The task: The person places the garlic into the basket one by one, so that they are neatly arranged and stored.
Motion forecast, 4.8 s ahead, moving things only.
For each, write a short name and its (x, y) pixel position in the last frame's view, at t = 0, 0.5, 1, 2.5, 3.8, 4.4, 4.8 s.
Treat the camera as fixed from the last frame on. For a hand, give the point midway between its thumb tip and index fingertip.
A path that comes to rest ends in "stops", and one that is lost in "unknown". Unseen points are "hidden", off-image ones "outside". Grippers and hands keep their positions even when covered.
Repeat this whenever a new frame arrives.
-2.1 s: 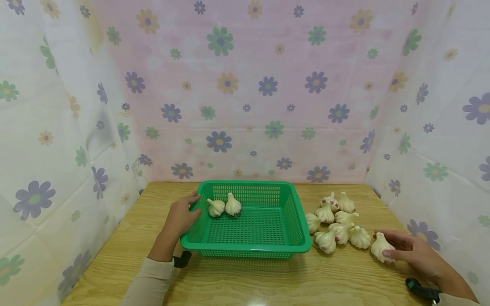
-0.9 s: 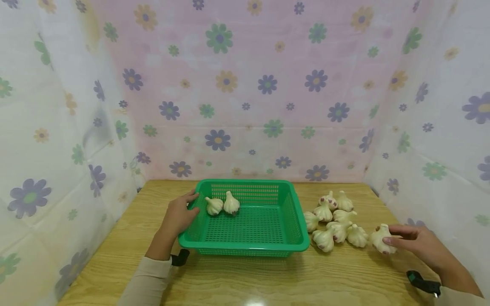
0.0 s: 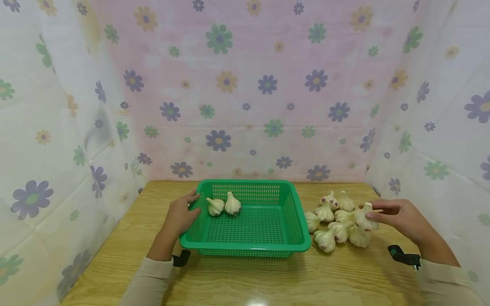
white garlic bulb: (365, 218) (349, 207) (332, 199) (284, 189) (255, 201) (254, 206) (254, 207)
right hand: (375, 209) (358, 199) (338, 192) (288, 179) (256, 194) (255, 200) (255, 203)

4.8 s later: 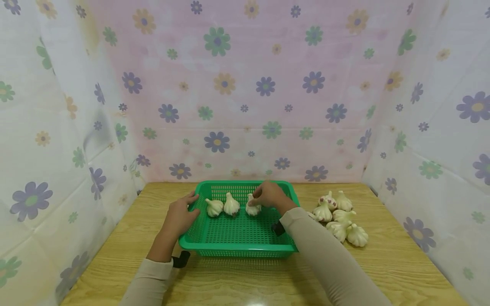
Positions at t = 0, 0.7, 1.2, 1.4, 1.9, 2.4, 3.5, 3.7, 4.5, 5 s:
right hand: (254, 203) (254, 205) (253, 206) (253, 205) (253, 203) (256, 196) (274, 191) (283, 191) (319, 190) (341, 189)

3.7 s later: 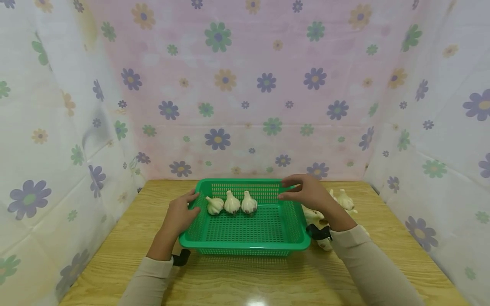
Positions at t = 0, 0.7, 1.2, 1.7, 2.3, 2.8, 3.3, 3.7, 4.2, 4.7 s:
right hand: (285, 190) (321, 189) (343, 188) (356, 194) (367, 205) (370, 220) (366, 224) (365, 224) (366, 224) (370, 221)

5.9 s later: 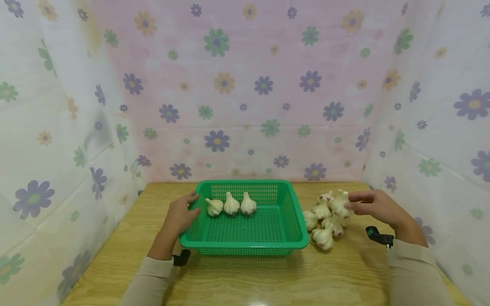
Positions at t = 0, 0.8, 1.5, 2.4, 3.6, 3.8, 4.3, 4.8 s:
white garlic bulb: (341, 206) (316, 196) (288, 186) (272, 190) (268, 201) (267, 203) stops
right hand: (354, 201) (325, 188) (291, 178) (276, 182) (272, 194) (271, 196) stops

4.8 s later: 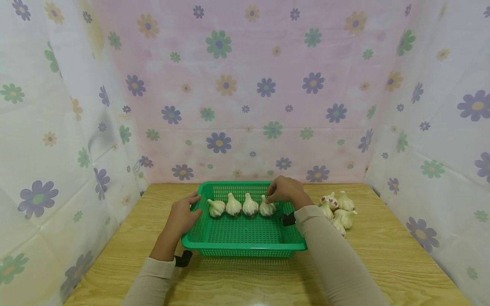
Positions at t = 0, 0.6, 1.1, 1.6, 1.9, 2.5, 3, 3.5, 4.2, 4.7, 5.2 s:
right hand: (271, 200) (271, 196) (280, 188) (297, 190) (310, 191) (339, 192) (354, 197) (356, 205) (354, 214) (352, 215) (356, 212)

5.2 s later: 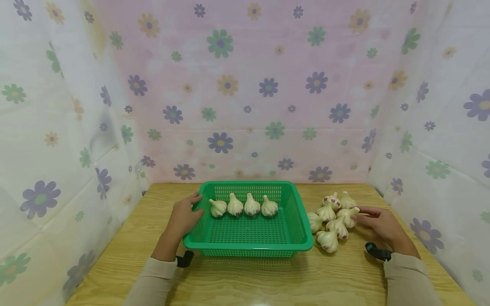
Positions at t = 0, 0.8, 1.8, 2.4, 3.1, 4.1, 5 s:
white garlic bulb: (347, 218) (350, 214) (338, 200) (312, 186) (282, 185) (252, 200) (237, 209)
right hand: (359, 213) (360, 207) (343, 191) (315, 178) (284, 178) (251, 193) (237, 202)

